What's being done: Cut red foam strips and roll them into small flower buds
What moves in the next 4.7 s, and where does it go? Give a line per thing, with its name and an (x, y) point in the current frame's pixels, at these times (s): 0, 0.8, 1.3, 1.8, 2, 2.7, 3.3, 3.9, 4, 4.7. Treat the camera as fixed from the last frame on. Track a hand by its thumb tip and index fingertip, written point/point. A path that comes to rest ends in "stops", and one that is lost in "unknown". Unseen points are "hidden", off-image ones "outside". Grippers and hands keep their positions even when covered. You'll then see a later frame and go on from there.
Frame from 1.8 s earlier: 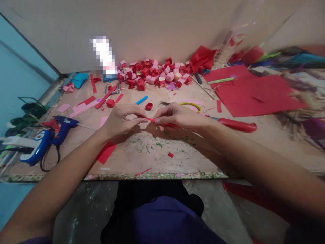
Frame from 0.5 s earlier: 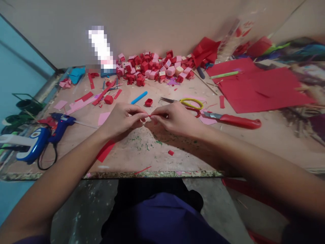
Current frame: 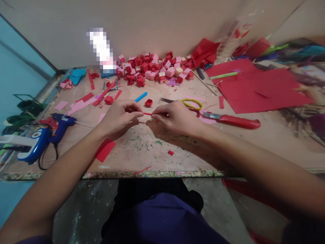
thin red foam strip: (148, 114) (149, 113) (150, 119) (149, 118) (148, 117) (147, 117) (148, 116) (148, 122) stops
left hand: (146, 113)/(142, 115) (149, 113)/(144, 115) (151, 121)/(149, 118) (145, 116)/(144, 119) (144, 115)/(142, 118) (144, 118)/(142, 114) (143, 114)/(143, 112) (143, 121)/(145, 123) (141, 122)/(144, 121) (144, 121)/(140, 122)
right hand: (155, 116)/(152, 121) (157, 114)/(153, 120) (158, 121)/(157, 128) (155, 123)/(158, 128) (155, 123)/(160, 129) (157, 120)/(154, 125) (158, 120)/(156, 126) (158, 124)/(159, 131) (157, 125)/(157, 131) (161, 122)/(157, 129)

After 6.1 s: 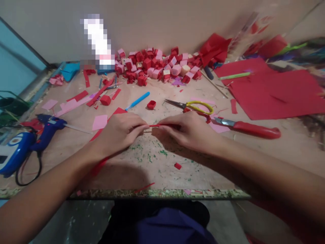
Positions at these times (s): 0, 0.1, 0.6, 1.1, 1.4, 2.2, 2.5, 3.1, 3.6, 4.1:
left hand: (149, 127)/(146, 134) (149, 128)/(147, 134) (149, 128)/(148, 133) (150, 129)/(148, 130) (151, 130)/(146, 132) (155, 129)/(150, 132) (155, 130)/(150, 132) (156, 127)/(149, 132) (151, 127)/(152, 128) (145, 124)/(141, 133)
right hand: (160, 130)/(159, 136) (160, 130)/(159, 136) (159, 132)/(155, 132) (155, 133)/(156, 130) (160, 130)/(158, 133) (155, 130)/(154, 131) (149, 134)/(153, 134) (160, 130)/(156, 131) (155, 132)/(154, 138) (165, 126)/(162, 130)

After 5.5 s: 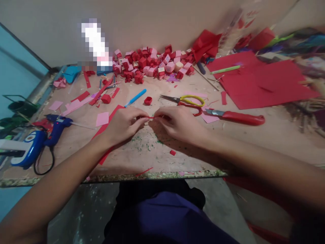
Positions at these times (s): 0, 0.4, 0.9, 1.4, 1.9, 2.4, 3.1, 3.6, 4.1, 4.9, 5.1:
left hand: (149, 117)/(149, 120) (150, 121)/(153, 122) (152, 125)/(153, 123) (149, 125)/(150, 125) (150, 122)/(145, 122) (151, 120)/(152, 119) (151, 119)/(155, 116) (149, 118)/(154, 118) (153, 121)/(156, 119) (154, 123)/(152, 122) (153, 123)/(152, 121)
right hand: (156, 119)/(154, 123) (155, 118)/(151, 121) (153, 124)/(151, 126) (156, 126)/(150, 129) (155, 125)/(151, 129) (155, 124)/(149, 124) (156, 117)/(148, 119) (157, 118)/(152, 122) (159, 116)/(154, 119) (155, 122)/(151, 125) (155, 123)/(151, 128)

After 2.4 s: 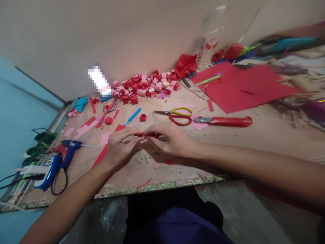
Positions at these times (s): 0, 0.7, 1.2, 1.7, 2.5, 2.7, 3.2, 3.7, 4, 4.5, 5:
right hand: (146, 139)/(142, 139) (147, 133)/(142, 135) (147, 133)/(144, 137) (148, 132)/(145, 135) (146, 137)/(144, 140) stops

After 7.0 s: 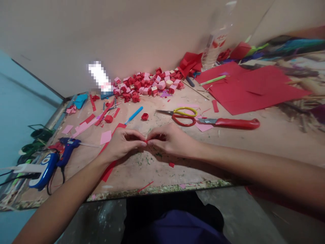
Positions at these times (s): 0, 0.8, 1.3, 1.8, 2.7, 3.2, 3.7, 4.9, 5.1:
thin red foam strip: (147, 142) (147, 136) (145, 134) (146, 132) (147, 132) (147, 137) stops
left hand: (148, 144)/(145, 141) (145, 137)/(142, 134) (145, 135)/(145, 133) (143, 133)/(147, 133) (147, 135)/(147, 134) (151, 140)/(145, 139) (151, 143)/(145, 143) (148, 142)/(148, 139) (148, 141)/(147, 139)
right hand: (148, 142)/(146, 146) (147, 140)/(144, 141) (150, 137)/(145, 140) (150, 136)/(145, 138) (149, 134)/(148, 138) (150, 138)/(148, 141) (150, 139)/(148, 141) (150, 137)/(150, 144) (149, 137)/(148, 144)

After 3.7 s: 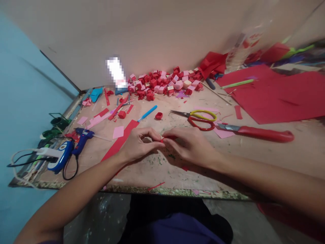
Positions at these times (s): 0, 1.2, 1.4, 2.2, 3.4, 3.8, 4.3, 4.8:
thin red foam strip: (163, 138) (163, 139) (163, 139) (162, 136) (160, 134) stops
left hand: (166, 145)/(160, 143) (162, 143)/(163, 140) (164, 142)/(162, 140) (163, 139)/(160, 137) (160, 134)/(161, 131) (161, 134)/(162, 131) (163, 133)/(163, 130) (164, 133)/(164, 133)
right hand: (166, 140)/(162, 142) (165, 138)/(164, 145) (165, 138)/(162, 145) (164, 137)/(161, 140) (163, 137)/(157, 137) (163, 135)/(159, 137) (163, 133)/(161, 136) (163, 134)/(162, 137)

